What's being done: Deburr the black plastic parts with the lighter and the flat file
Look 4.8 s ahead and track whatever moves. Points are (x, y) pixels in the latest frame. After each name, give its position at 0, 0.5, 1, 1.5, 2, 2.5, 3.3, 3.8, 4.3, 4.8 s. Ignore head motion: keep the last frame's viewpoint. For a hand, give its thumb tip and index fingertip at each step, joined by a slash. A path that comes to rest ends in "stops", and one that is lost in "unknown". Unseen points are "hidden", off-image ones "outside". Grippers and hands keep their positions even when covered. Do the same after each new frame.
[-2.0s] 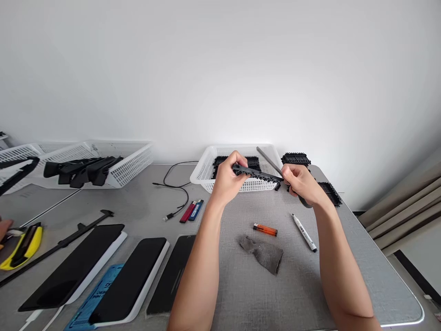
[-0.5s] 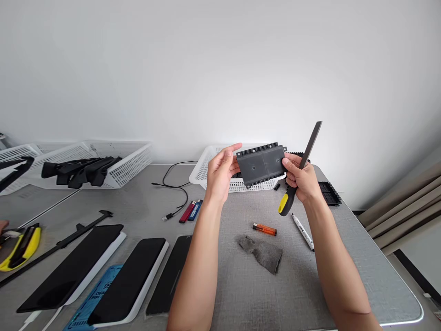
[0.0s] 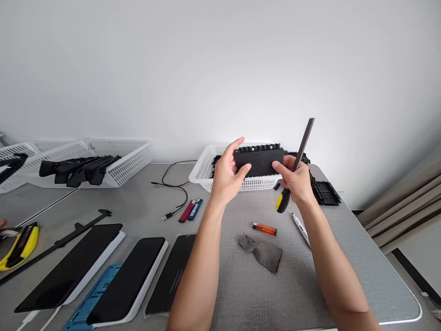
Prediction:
black ribbed plastic part: (259, 161) (258, 157) (237, 149) (240, 151) (245, 153) (260, 170) (261, 204) (254, 207) (261, 210) (256, 215)
flat file with yellow-black handle: (295, 166) (294, 169) (287, 192) (289, 230) (291, 233) (296, 241) stops
left hand: (252, 165)/(246, 139) (250, 164)/(247, 159) (232, 165)/(244, 160) (233, 167)/(244, 158) (238, 167)/(248, 160) (266, 188)/(273, 189) (249, 208)/(246, 195) (241, 205)/(253, 202) (258, 216)/(254, 204) (243, 204)/(241, 195)
right hand: (273, 162)/(281, 165) (286, 151)/(285, 155) (276, 183)/(276, 176) (287, 227)/(283, 218) (287, 227)/(281, 218) (280, 196)/(266, 185) (271, 212)/(268, 211) (264, 218)/(262, 211) (276, 206)/(278, 193) (266, 217)/(271, 220)

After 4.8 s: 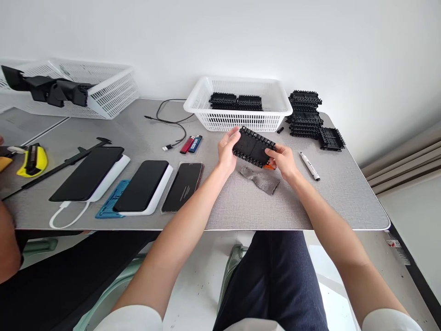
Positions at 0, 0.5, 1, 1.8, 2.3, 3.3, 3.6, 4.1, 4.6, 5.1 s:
black ribbed plastic part: (254, 147) (244, 135) (242, 137) (253, 142) (251, 141) (244, 140) (254, 143) (260, 145) (249, 139) (254, 144)
gray cloth scrap: (261, 180) (261, 180) (266, 179) (273, 156) (267, 159) (265, 176) (273, 158) (268, 160) (260, 177) (269, 155)
left hand: (240, 133)/(239, 129) (234, 132)/(236, 135) (231, 131)/(234, 137) (233, 130)/(259, 137) (236, 130)/(257, 132) (227, 127)/(246, 131) (239, 130)/(259, 135) (252, 136)/(268, 137) (232, 128)/(250, 130) (241, 129)/(261, 133)
right hand: (264, 149)/(269, 153) (253, 160)/(255, 161) (258, 167)/(251, 166) (276, 141)/(271, 134) (269, 151)/(261, 137) (262, 160)/(257, 162) (280, 145)/(272, 134) (268, 154)/(263, 140) (261, 158)/(253, 160) (272, 151)/(264, 133)

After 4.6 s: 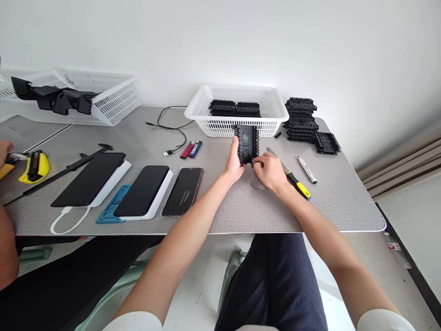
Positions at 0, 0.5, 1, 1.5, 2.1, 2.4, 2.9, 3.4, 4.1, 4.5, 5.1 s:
black ribbed plastic part: (247, 144) (252, 149) (241, 143) (259, 152) (247, 146) (253, 149) (252, 149) (247, 146) (261, 155) (249, 147) (260, 154)
gray cloth scrap: (258, 180) (266, 160) (265, 163) (266, 156) (257, 175) (265, 159) (257, 168) (262, 175) (260, 165) (249, 168) (256, 153)
left hand: (230, 133)/(247, 136) (239, 135)/(258, 139) (225, 132)/(244, 135) (249, 142)/(266, 143) (234, 136)/(251, 141) (242, 139)/(261, 142) (238, 138)/(257, 142) (233, 137)/(253, 141) (249, 144)/(266, 145) (233, 137)/(253, 141) (253, 146)/(263, 149)
right hand: (258, 163)/(251, 165) (269, 155)/(261, 138) (270, 154)/(260, 143) (268, 156)/(265, 141) (258, 165)/(252, 167) (273, 150)/(264, 137) (257, 162)/(251, 151) (264, 158)/(254, 160) (262, 156)/(252, 145) (252, 167)/(243, 170) (259, 158)/(249, 142)

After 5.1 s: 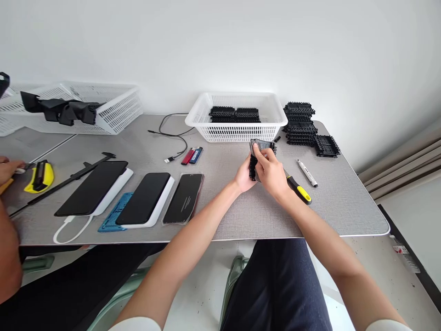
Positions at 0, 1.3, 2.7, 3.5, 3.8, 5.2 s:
black ribbed plastic part: (261, 158) (246, 152) (241, 154) (241, 156) (255, 162) hidden
gray cloth scrap: (257, 158) (247, 176) (265, 162) (269, 154) (267, 149) (257, 154)
left hand: (253, 151)/(263, 154) (236, 142)/(250, 150) (240, 143)/(239, 147) (243, 144)/(241, 148) (256, 152)/(255, 152) unknown
right hand: (260, 163)/(250, 147) (253, 175)/(241, 172) (270, 161)/(262, 158) (273, 158)/(263, 154) (273, 156)/(262, 144) (266, 162)/(254, 156)

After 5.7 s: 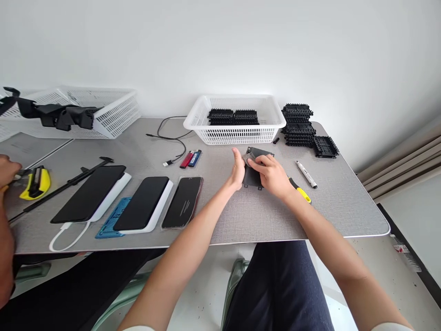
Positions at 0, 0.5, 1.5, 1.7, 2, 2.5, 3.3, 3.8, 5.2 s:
black ribbed plastic part: (258, 167) (260, 164) (264, 158) (265, 164) (258, 163) (256, 161) (244, 155) (248, 158) (258, 146)
gray cloth scrap: (249, 161) (251, 177) (282, 159) (282, 157) (275, 160) (272, 165) (271, 160) (266, 171) (259, 191)
right hand: (261, 167)/(244, 163) (259, 176)/(248, 180) (289, 151)/(284, 140) (290, 149)/(287, 139) (280, 151)/(275, 144) (274, 158)/(266, 148) (276, 158)/(267, 159) (266, 165)/(255, 160) (266, 157)/(268, 151)

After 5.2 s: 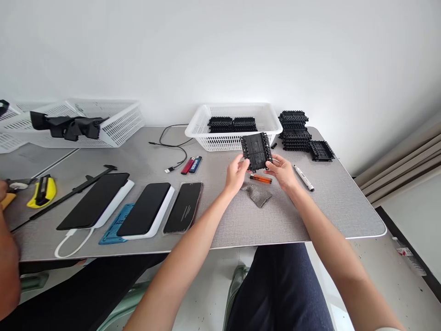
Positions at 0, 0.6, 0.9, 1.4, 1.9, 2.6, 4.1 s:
white marker pen: (303, 177) (305, 175) (293, 152) (293, 149) (273, 160) (273, 161) (275, 169)
left hand: (248, 157)/(249, 155) (247, 158)/(242, 154) (248, 159)/(243, 154) (251, 161)/(248, 157) stops
right hand: (264, 162)/(266, 157) (299, 173)/(305, 171) (293, 145)/(297, 141) (285, 149)/(279, 151) (264, 162)/(263, 166) stops

